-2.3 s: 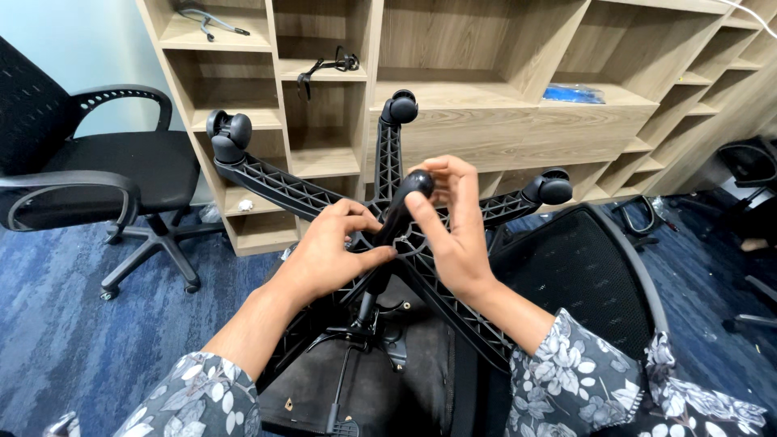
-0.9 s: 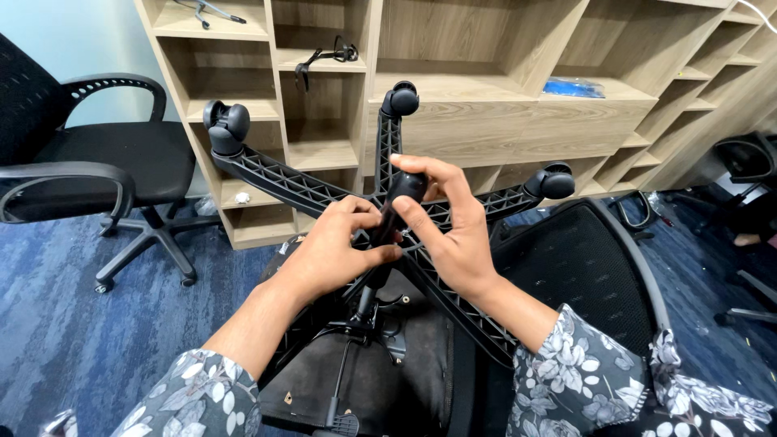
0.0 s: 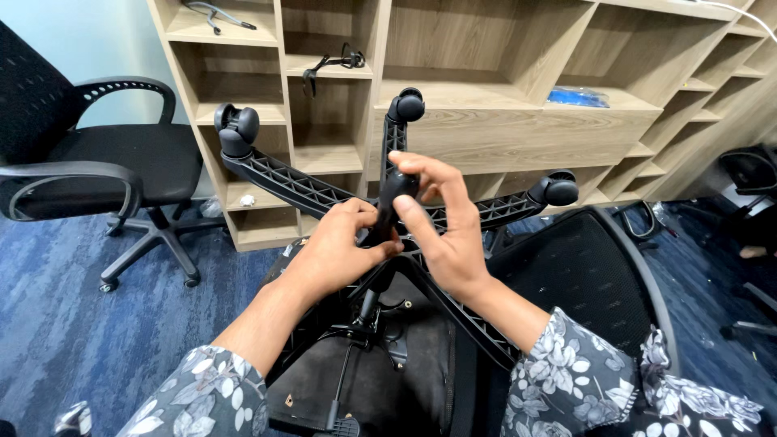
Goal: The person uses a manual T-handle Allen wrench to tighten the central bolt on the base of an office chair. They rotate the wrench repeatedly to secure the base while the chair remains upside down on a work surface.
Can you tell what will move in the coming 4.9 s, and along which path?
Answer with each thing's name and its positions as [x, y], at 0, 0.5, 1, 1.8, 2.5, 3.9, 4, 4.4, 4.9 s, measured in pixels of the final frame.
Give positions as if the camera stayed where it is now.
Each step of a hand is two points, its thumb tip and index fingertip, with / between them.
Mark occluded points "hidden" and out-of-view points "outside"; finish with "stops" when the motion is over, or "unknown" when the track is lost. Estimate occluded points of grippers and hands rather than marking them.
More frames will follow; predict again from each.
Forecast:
black-handled screwdriver: [392, 204] [418, 205] [409, 208] [415, 200] [405, 214] [417, 203] [425, 203] [421, 210] [411, 198]
left hand: [394, 252]/[386, 241] [392, 248]/[382, 232] [397, 254]/[386, 226] [400, 252]/[389, 225] [408, 258]/[402, 246] [399, 247]/[391, 226] [397, 244]/[396, 229] [410, 259]/[399, 227] [396, 248]/[385, 228]
right hand: [402, 204]/[407, 169] [427, 193]/[433, 166] [421, 193]/[419, 172] [432, 189]/[447, 152] [405, 212]/[417, 177] [432, 174]/[443, 159] [439, 171]/[447, 159] [411, 203]/[425, 159] [432, 179]/[436, 153]

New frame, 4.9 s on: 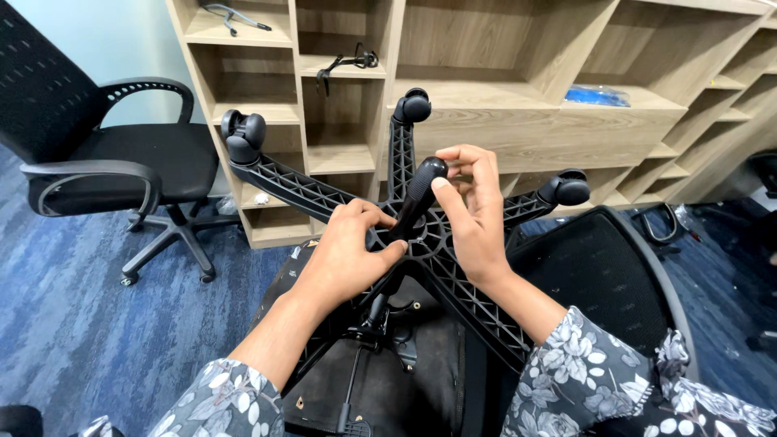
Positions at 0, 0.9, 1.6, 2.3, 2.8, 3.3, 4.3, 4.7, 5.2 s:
left hand: [402, 247]/[391, 227] [399, 247]/[385, 226] [392, 224]/[397, 207] [399, 244]/[395, 203] [400, 244]/[389, 204] [402, 242]/[393, 200] [402, 243]/[393, 205] [399, 238]/[391, 206] [395, 232]/[393, 203]
right hand: [436, 179]/[440, 153] [428, 185]/[431, 159] [436, 178]/[434, 145] [433, 181]/[431, 154] [419, 188]/[427, 161] [415, 189]/[424, 161] [413, 187]/[417, 160] [428, 181]/[427, 162] [435, 178]/[425, 160]

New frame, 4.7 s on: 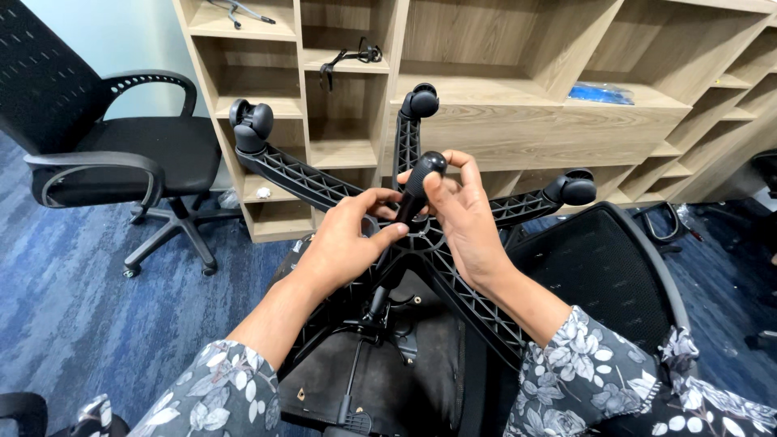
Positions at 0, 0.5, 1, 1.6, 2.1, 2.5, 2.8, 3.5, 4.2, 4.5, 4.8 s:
left hand: [402, 233]/[395, 201] [399, 227]/[396, 198] [402, 233]/[399, 200] [404, 236]/[400, 206] [404, 244]/[400, 208] [400, 234]/[398, 201] [399, 231]/[406, 200] [401, 245]/[394, 203] [406, 228]/[409, 210] [410, 244]/[396, 214] [406, 230]/[403, 208]
right hand: [433, 175]/[432, 157] [440, 172]/[430, 154] [451, 173]/[432, 158] [430, 179]/[433, 159] [431, 179]/[440, 158] [450, 170]/[433, 151] [448, 168]/[420, 159] [417, 187]/[423, 167] [430, 188]/[416, 169] [410, 203]/[406, 170] [428, 186]/[416, 162]

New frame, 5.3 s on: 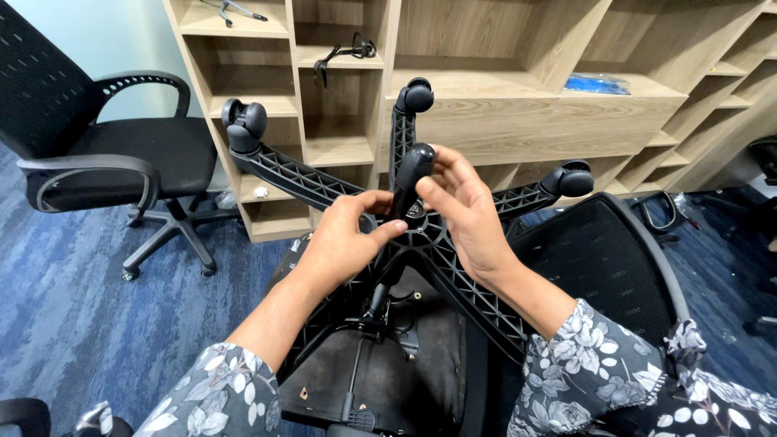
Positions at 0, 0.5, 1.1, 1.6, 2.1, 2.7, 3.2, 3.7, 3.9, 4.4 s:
black-handled screwdriver: [408, 186] [419, 187] [411, 190] [413, 188] [413, 190] [415, 192] [413, 189] [419, 189] [419, 188] [502, 201]
left hand: [405, 226]/[399, 202] [401, 234]/[398, 201] [405, 237]/[388, 214] [398, 239]/[389, 205] [398, 240]/[389, 204] [405, 240]/[394, 199] [410, 239]/[395, 205] [409, 239]/[403, 202] [410, 235]/[404, 197] [404, 198]/[410, 167]
right hand: [424, 183]/[422, 150] [425, 186]/[432, 151] [414, 190]/[415, 152] [416, 185]/[425, 149] [413, 185]/[411, 140] [415, 186]/[414, 138] [413, 191]/[415, 141] [410, 201]/[425, 137] [419, 195]/[433, 137] [533, 185]/[567, 151]

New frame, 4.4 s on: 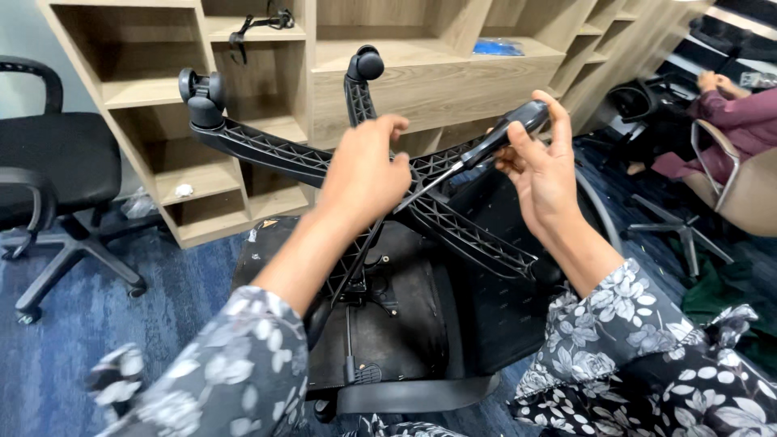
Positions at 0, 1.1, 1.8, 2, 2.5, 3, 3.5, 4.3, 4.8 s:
black-handled screwdriver: [486, 147] [405, 148] [406, 145] [400, 137] [398, 144] [406, 153] [409, 145] [424, 148] [406, 147]
black five-spoke chair base with casters: [395, 185] [388, 170] [395, 156] stops
left hand: [401, 155]/[402, 124] [377, 205]/[378, 174] [420, 189]/[391, 182] [404, 175]/[399, 153] [410, 186]/[394, 168] [422, 189]/[387, 183] [408, 183]/[389, 165] [417, 192]/[397, 172] [413, 199]/[392, 185]
right hand: [515, 127]/[535, 96] [405, 140]/[410, 90] [419, 127]/[408, 98] [423, 115]/[408, 91] [422, 117]/[403, 100] [419, 120]/[403, 108] [409, 118]/[403, 107] [432, 116]/[440, 92] [422, 114]/[409, 104]

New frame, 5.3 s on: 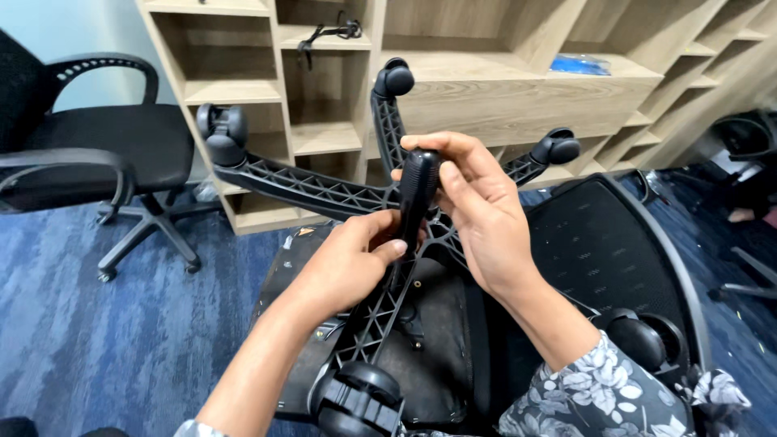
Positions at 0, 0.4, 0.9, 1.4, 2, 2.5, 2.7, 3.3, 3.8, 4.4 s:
black-handled screwdriver: [415, 197] [404, 202] [405, 207] [425, 206] [437, 203] [427, 197] [423, 198] [430, 194] [433, 194] [415, 202]
left hand: [409, 246]/[419, 229] [419, 256]/[380, 246] [414, 256]/[393, 228] [428, 248]/[412, 229] [444, 237]/[422, 219] [423, 244]/[414, 220] [427, 248]/[401, 229] [428, 251]/[407, 230] [444, 243]/[441, 209] [436, 248]/[409, 211]
right hand: [446, 165]/[422, 144] [410, 172]/[391, 154] [412, 189]/[406, 157] [426, 189]/[419, 167] [437, 178]/[425, 157] [447, 170]/[421, 146] [440, 176]/[417, 148] [475, 164]/[444, 155] [461, 154]/[440, 133] [433, 180]/[416, 148]

